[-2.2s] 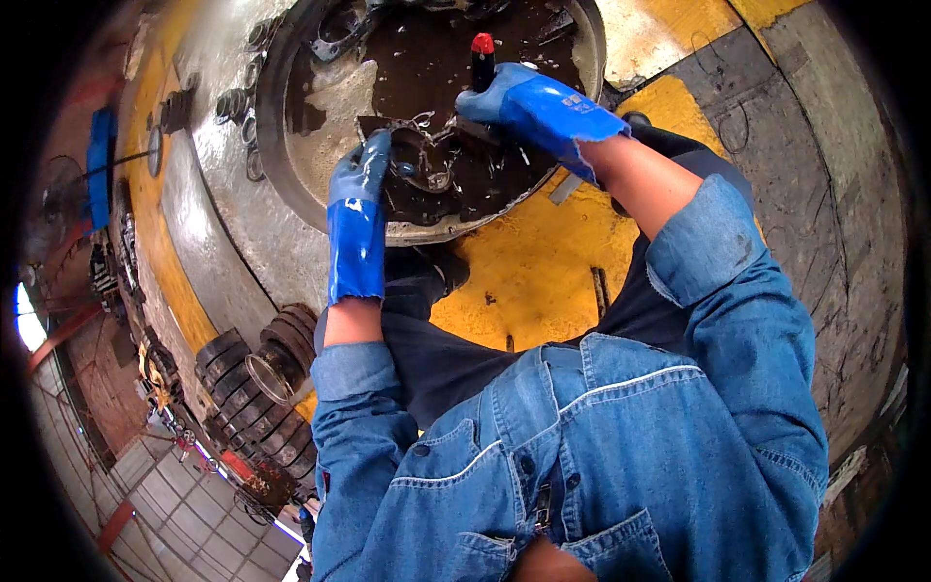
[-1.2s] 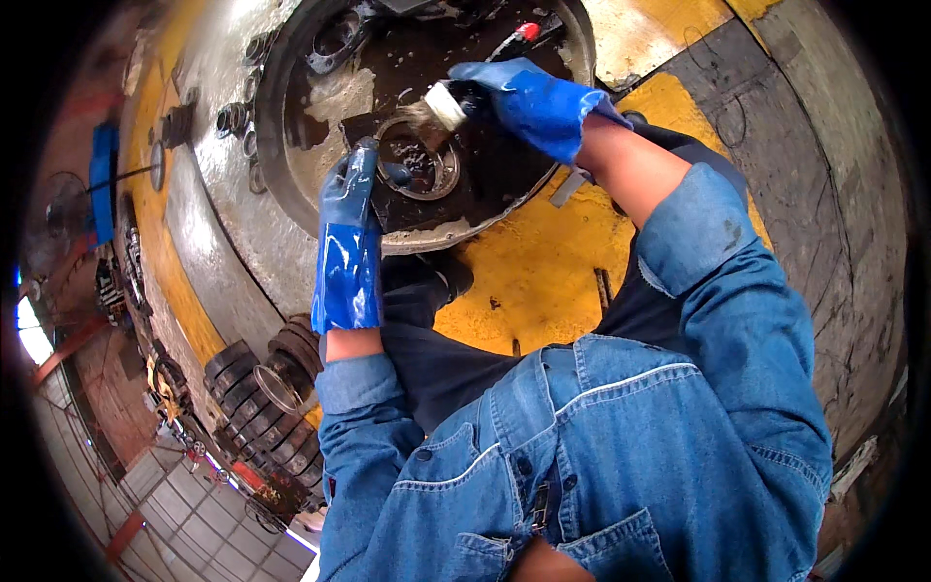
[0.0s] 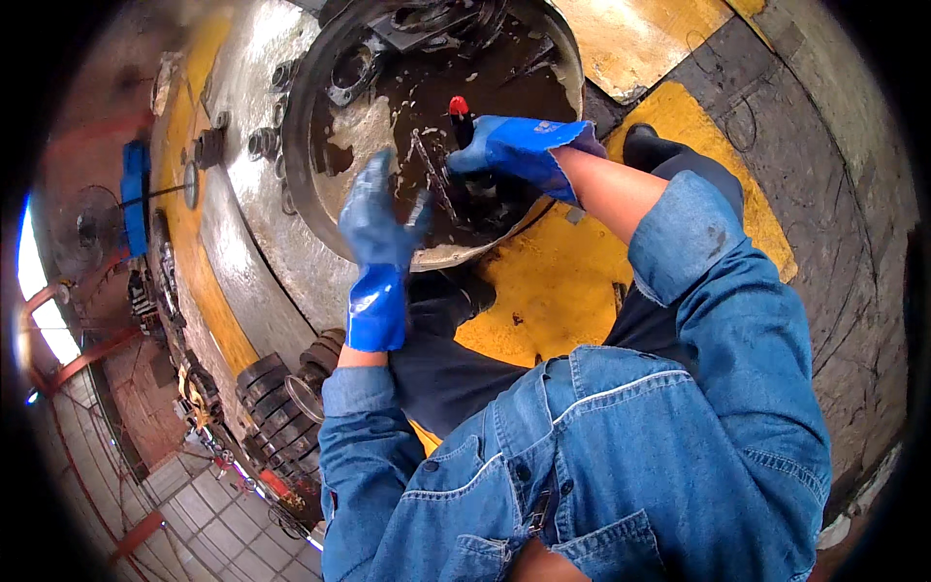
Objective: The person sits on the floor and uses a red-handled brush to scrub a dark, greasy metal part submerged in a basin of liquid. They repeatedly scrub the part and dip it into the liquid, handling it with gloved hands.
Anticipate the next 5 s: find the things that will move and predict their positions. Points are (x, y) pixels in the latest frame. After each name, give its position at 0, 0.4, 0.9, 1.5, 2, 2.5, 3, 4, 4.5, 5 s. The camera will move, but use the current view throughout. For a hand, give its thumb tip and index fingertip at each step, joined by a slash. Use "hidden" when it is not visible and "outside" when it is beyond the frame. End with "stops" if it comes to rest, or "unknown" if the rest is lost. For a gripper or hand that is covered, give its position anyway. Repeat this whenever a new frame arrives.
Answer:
red-tipped cleaning brush: (468, 148) (453, 153) (450, 126) (473, 114) (448, 206) (447, 154) (425, 141) (422, 200) (468, 185) (471, 112)
square metal flange with raised ring: (436, 180) (433, 203) (449, 208) (452, 207) (428, 189) (439, 192) (447, 200) (441, 211) (440, 200) (414, 180)
left hand: (419, 188)/(394, 150) (387, 200)/(379, 176) (400, 206)/(398, 163) (400, 213)/(399, 175) (393, 195)/(384, 168) (396, 192)/(387, 166) (395, 190)/(385, 166) (385, 207)/(377, 188) (389, 195)/(386, 179) (344, 182)/(359, 168)
right hand: (455, 166)/(462, 174) (443, 164)/(463, 162) (425, 129)/(449, 141) (450, 117)/(478, 126) (443, 220)/(440, 211) (436, 167)/(439, 163) (410, 149)/(415, 150) (407, 216)/(408, 207) (460, 191)/(467, 183) (444, 116)/(454, 127)

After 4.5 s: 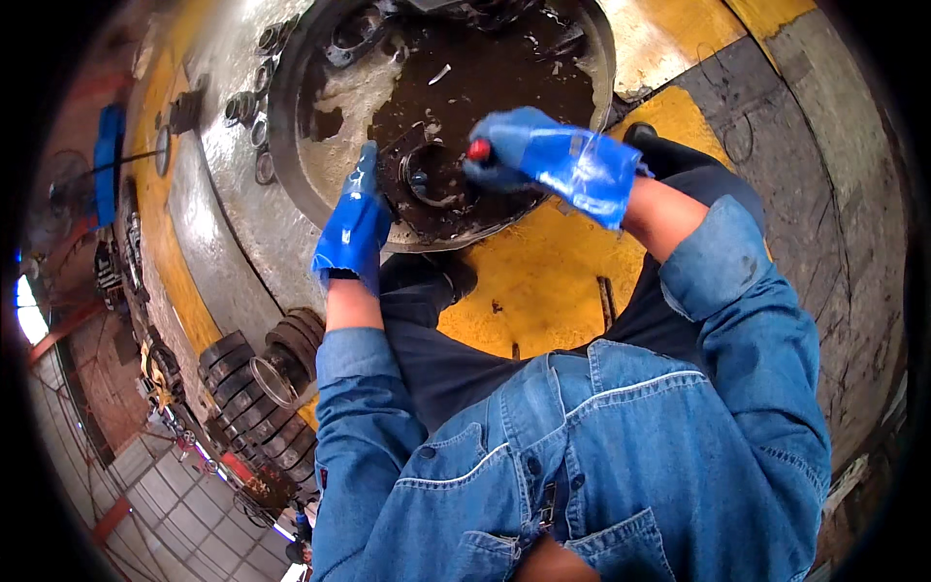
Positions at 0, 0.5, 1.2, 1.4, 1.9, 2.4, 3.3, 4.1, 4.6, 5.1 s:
red-tipped cleaning brush: (474, 164) (489, 88) (489, 96) (429, 99) (483, 102) (477, 107) (486, 68) (443, 89) (477, 73) (436, 165)
square metal flange with raised ring: (435, 178) (408, 155) (402, 148) (416, 150) (398, 148) (392, 149) (404, 147) (431, 155) (439, 156) (426, 160)
left hand: (381, 167)/(378, 151) (334, 150)/(350, 136) (330, 144)/(357, 132) (344, 139)/(376, 130) (320, 154)/(360, 136) (321, 151)/(353, 140) (327, 149)/(362, 130) (348, 143)/(384, 134) (367, 141)/(395, 137) (365, 143)/(403, 133)
right hand: (466, 170)/(472, 162) (462, 88)/(466, 101) (464, 102)/(480, 105) (413, 111)/(429, 118) (454, 109)/(469, 117) (447, 118)/(463, 123) (459, 72)/(472, 81) (425, 105)/(433, 103) (451, 83)/(465, 91) (425, 171)/(411, 166)

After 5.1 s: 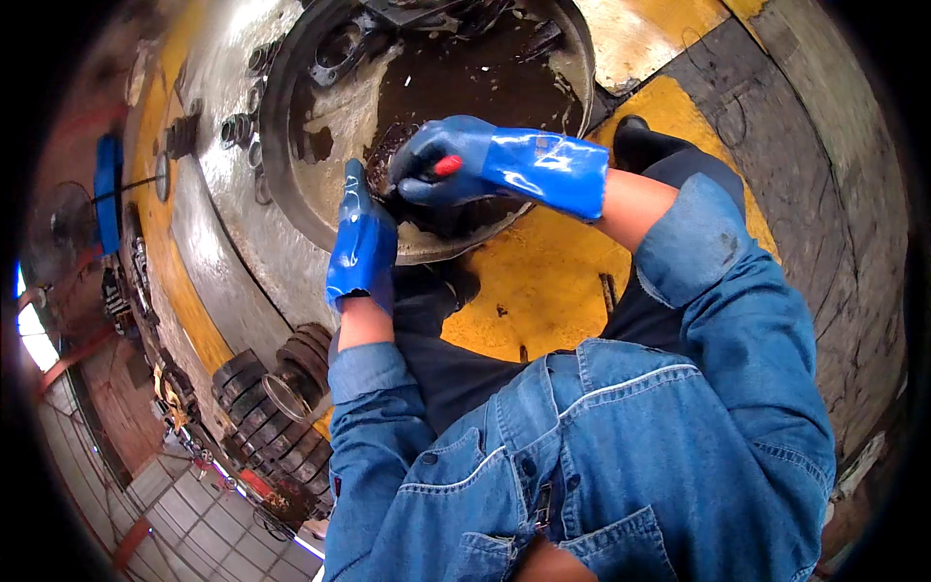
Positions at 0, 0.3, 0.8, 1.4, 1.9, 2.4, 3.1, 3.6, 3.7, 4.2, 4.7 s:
red-tipped cleaning brush: (422, 178) (473, 176) (413, 178) (404, 123) (444, 91) (451, 74) (416, 139) (452, 68) (444, 62) (467, 87) (441, 97)
square metal flange with raised ring: (416, 172) (419, 169) (428, 181) (428, 174) (424, 171) (419, 165) (409, 178) (404, 163) (410, 162) (388, 160) (384, 164)
left hand: (354, 160)/(391, 147) (350, 163)/(391, 151) (342, 168)/(385, 155) (330, 161)/(383, 150) (356, 165)/(384, 157) (355, 164)/(388, 170) (340, 175)/(370, 163) (332, 167)/(352, 150) (334, 168)/(353, 151) (344, 161)/(356, 143) (339, 167)/(339, 146)
right hand: (411, 184)/(398, 180) (485, 186)/(474, 181) (404, 189)/(392, 185) (390, 139)/(395, 134) (422, 102)/(440, 102) (433, 77)/(437, 90) (402, 142)/(419, 152) (422, 67)/(432, 77) (422, 68)/(426, 81) (444, 97)/(457, 106) (419, 103)/(434, 111)

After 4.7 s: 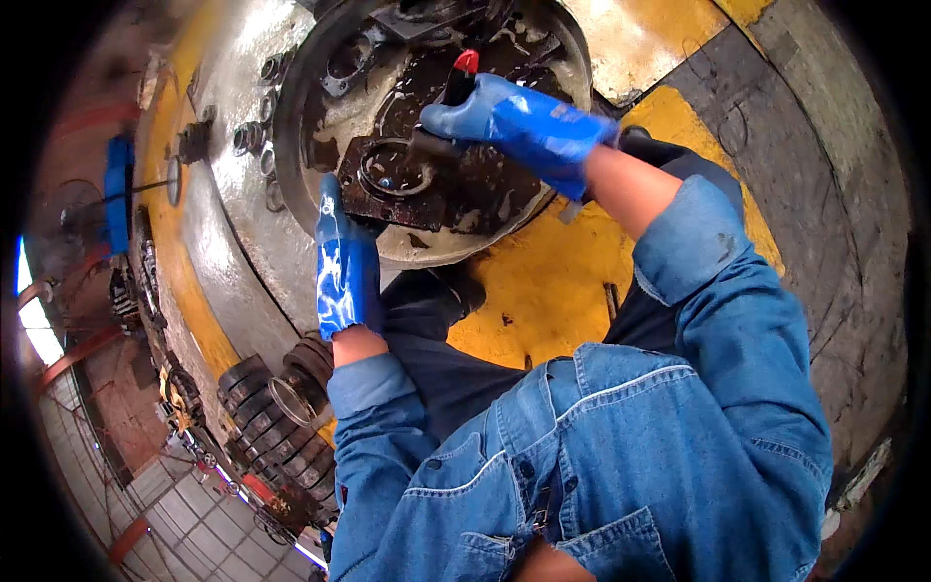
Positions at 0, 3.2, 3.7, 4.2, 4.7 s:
red-tipped cleaning brush: (448, 108) (543, 131) (551, 126) (522, 138) (515, 138)
square metal flange with raised ring: (394, 172) hidden hidden hidden (429, 193)
right hand: (427, 113)/(442, 121) (520, 134)/(524, 128) (528, 134)/(531, 129) (504, 143)/(520, 138) (500, 147)/(516, 140)

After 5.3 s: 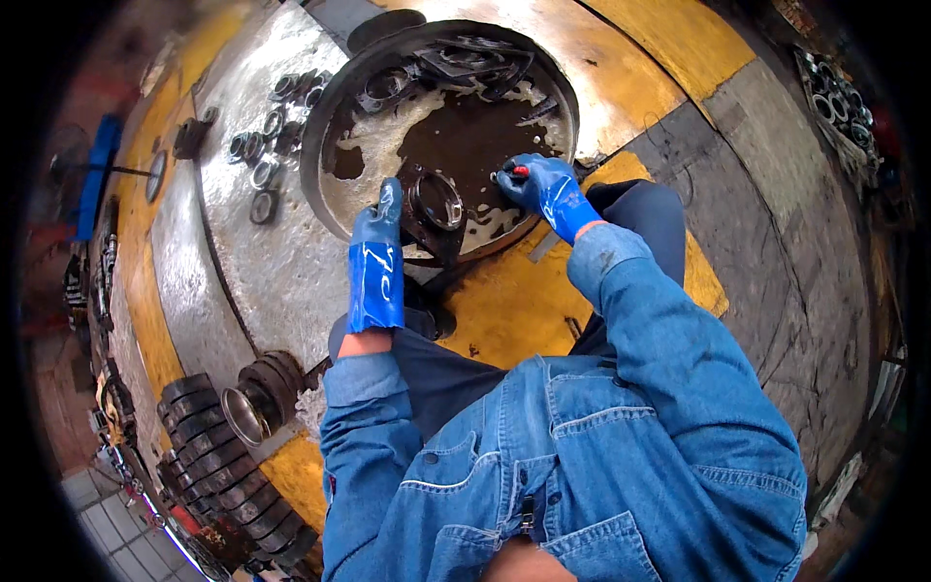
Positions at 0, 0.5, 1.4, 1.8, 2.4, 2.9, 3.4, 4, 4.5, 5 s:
red-tipped cleaning brush: (511, 173) (511, 175) (507, 186) (507, 197) (510, 195) (489, 167) (459, 145) (461, 192) (474, 188) (458, 210)
square metal flange with raised ring: (433, 207) (432, 211) (383, 90) stops
dark greasy metal flange plate: (458, 63) (458, 63) (458, 63) (481, 66) (444, 25) (385, 160) (436, 214) (442, 213) (458, 211) (446, 211)
left hand: (391, 180)/(401, 215) (389, 188)/(411, 197) (395, 82)/(375, 81) (494, 68)/(481, 43) (438, 24)/(425, 31) (348, 133)/(363, 146) (406, 172)/(412, 200) (424, 162)/(412, 197) stops
right hand: (500, 177)/(510, 177) (499, 177)/(512, 177) (496, 186)/(505, 182) (502, 194)/(508, 192) (505, 198)/(506, 192) (483, 169)/(495, 171) (446, 142)/(441, 153) (463, 187)/(453, 176) (457, 180)/(452, 192) (457, 218)/(463, 208)

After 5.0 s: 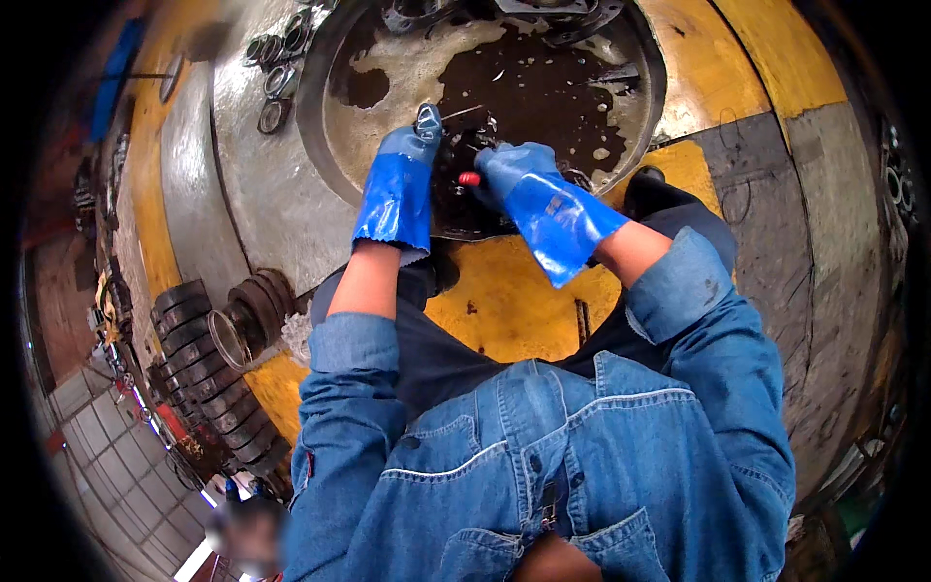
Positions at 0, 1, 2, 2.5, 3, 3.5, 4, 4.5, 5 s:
red-tipped cleaning brush: (480, 170) (501, 147) (521, 153) (501, 133) (482, 156) (493, 150) (521, 155) (493, 139) (486, 148)
dark greasy metal flange plate: (465, 169) (466, 168) (453, 173) (446, 167) (455, 176) (461, 177) (449, 163) (449, 170) (450, 187)
left hand: (437, 106)/(429, 146) (434, 107)/(427, 145) (451, 130)/(434, 158) (439, 121)/(441, 140) (441, 121)/(445, 137) (488, 112)/(476, 129) (458, 176)/(437, 182) (444, 142)/(438, 166) (445, 138)/(440, 159)
right hand: (477, 181)/(487, 169) (490, 134)/(473, 135) (510, 171)/(488, 166) (487, 142)/(488, 144) (485, 166)/(490, 151) (481, 178)/(485, 172) (515, 178)/(500, 181) (481, 153)/(492, 151) (480, 167)/(483, 151)

